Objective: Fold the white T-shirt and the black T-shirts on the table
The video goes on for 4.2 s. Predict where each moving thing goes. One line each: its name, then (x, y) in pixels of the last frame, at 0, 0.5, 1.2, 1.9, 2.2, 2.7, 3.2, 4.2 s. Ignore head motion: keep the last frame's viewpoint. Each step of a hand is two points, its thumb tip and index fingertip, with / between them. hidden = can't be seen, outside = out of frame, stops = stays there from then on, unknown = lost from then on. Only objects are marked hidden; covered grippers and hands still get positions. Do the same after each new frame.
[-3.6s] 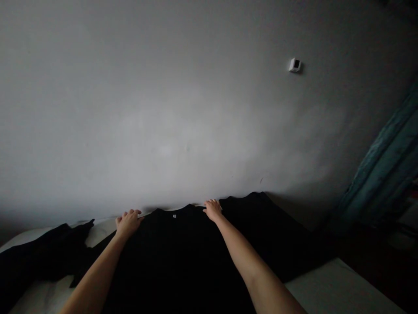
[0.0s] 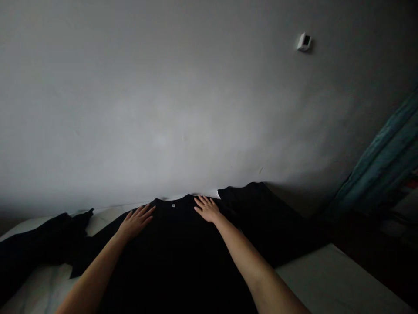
black T-shirt with white neck label: (178, 266) (178, 266) (178, 266) (178, 288) (178, 291) (175, 293) (173, 266) (176, 294)
left hand: (151, 218)/(157, 209) (169, 233)/(178, 222) (169, 232)/(177, 221) (205, 267)/(215, 255) (207, 272)/(215, 258) (209, 282)/(218, 262) (214, 310)/(224, 282) (117, 250)/(127, 236)
right hand: (193, 208)/(193, 199) outside (167, 284)/(176, 254) (246, 286)/(248, 279) outside/(256, 305) (235, 243)/(238, 233) (210, 200)/(213, 195) (232, 268)/(235, 243)

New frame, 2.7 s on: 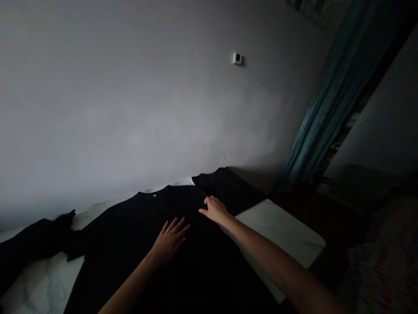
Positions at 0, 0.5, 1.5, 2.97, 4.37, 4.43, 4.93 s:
black T-shirt with white neck label: (160, 253) (158, 241) (161, 254) (162, 264) (162, 232) (161, 232) (156, 238)
left hand: (185, 239)/(191, 226) (188, 254)/(194, 235) (106, 236)/(113, 226) (118, 248)/(122, 245) (132, 198)/(130, 198) (131, 198)/(130, 199) (142, 206)/(146, 199)
right hand: (202, 210)/(204, 203) (185, 186)/(187, 182) (201, 227)/(204, 211) (114, 286)/(110, 285) (172, 187)/(172, 187) (173, 186)/(172, 186) (153, 212)/(156, 201)

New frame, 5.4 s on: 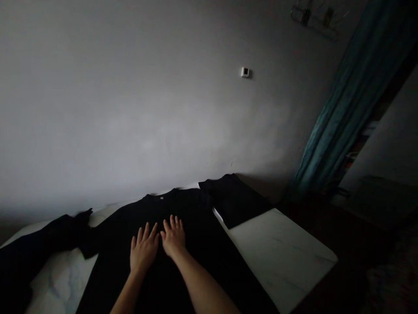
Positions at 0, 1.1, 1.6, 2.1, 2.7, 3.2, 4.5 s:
black T-shirt with white neck label: (167, 255) (167, 255) (167, 255) (167, 255) (167, 255) (162, 225) (168, 250)
right hand: (164, 229)/(166, 219) (178, 303)/(174, 284) unknown

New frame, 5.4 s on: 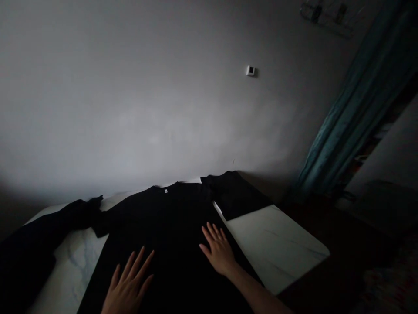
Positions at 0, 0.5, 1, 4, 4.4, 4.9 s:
black T-shirt with white neck label: (170, 242) (170, 242) (170, 242) (179, 233) stops
right hand: (200, 244)/(202, 228) (187, 297)/(186, 263) (172, 247)/(167, 229) (157, 192)/(157, 192) (167, 196)/(163, 195) (170, 192)/(168, 193)

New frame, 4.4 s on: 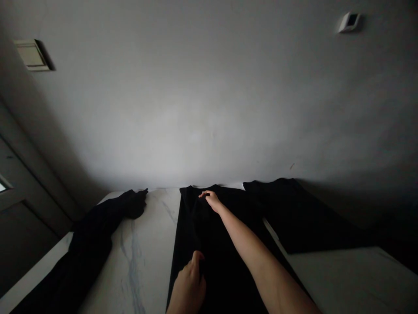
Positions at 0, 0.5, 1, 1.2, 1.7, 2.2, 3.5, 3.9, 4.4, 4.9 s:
black T-shirt with white neck label: (222, 246) (219, 242) (219, 240) (220, 239) (219, 240) (219, 241) (230, 272) (238, 278) (235, 277) (230, 274)
left hand: (194, 280)/(204, 261) (183, 216)/(186, 213) (184, 189)/(184, 189) (186, 187)/(186, 188) (186, 190)/(188, 189) (190, 203)/(191, 197) (191, 276)/(197, 253) outside/(200, 296) outside outside
right hand: (206, 199)/(201, 197) (209, 194)/(206, 195) (206, 204)/(207, 194) (209, 202)/(208, 192) (210, 202)/(205, 196) (210, 206)/(212, 198) outside outside outside/(199, 312) (198, 257)/(201, 249)

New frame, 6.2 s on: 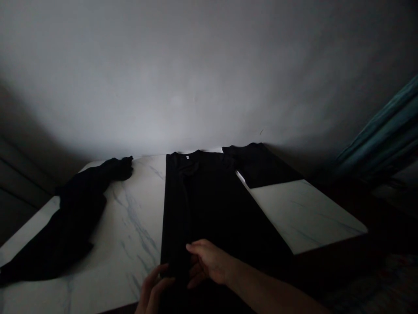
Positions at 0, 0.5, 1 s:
right hand: (184, 245)/(179, 252) (190, 297)/(171, 293) (189, 297)/(188, 290)

